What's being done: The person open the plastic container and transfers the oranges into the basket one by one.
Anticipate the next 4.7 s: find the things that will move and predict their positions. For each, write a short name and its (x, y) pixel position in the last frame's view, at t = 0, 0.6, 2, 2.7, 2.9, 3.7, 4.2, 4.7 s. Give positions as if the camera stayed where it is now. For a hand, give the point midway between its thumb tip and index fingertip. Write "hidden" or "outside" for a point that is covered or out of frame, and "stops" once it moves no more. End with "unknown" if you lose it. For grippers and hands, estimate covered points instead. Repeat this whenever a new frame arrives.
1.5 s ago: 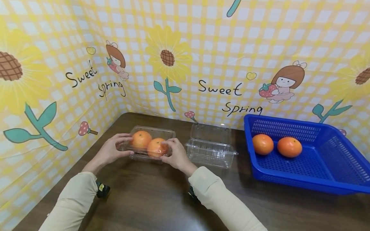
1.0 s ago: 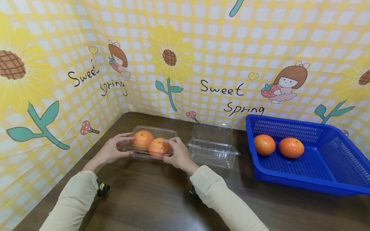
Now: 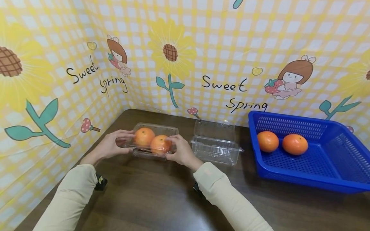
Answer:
left hand: (129, 142) (128, 142) (125, 142) (126, 142) (126, 143) (125, 142) (125, 143) (122, 146)

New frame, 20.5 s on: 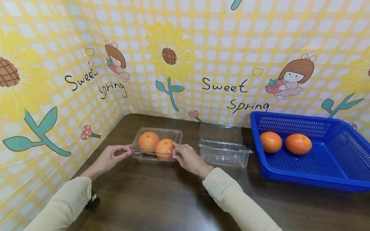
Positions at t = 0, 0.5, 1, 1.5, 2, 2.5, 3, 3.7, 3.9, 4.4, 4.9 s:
left hand: (126, 153) (126, 152) (126, 153) (131, 150) stops

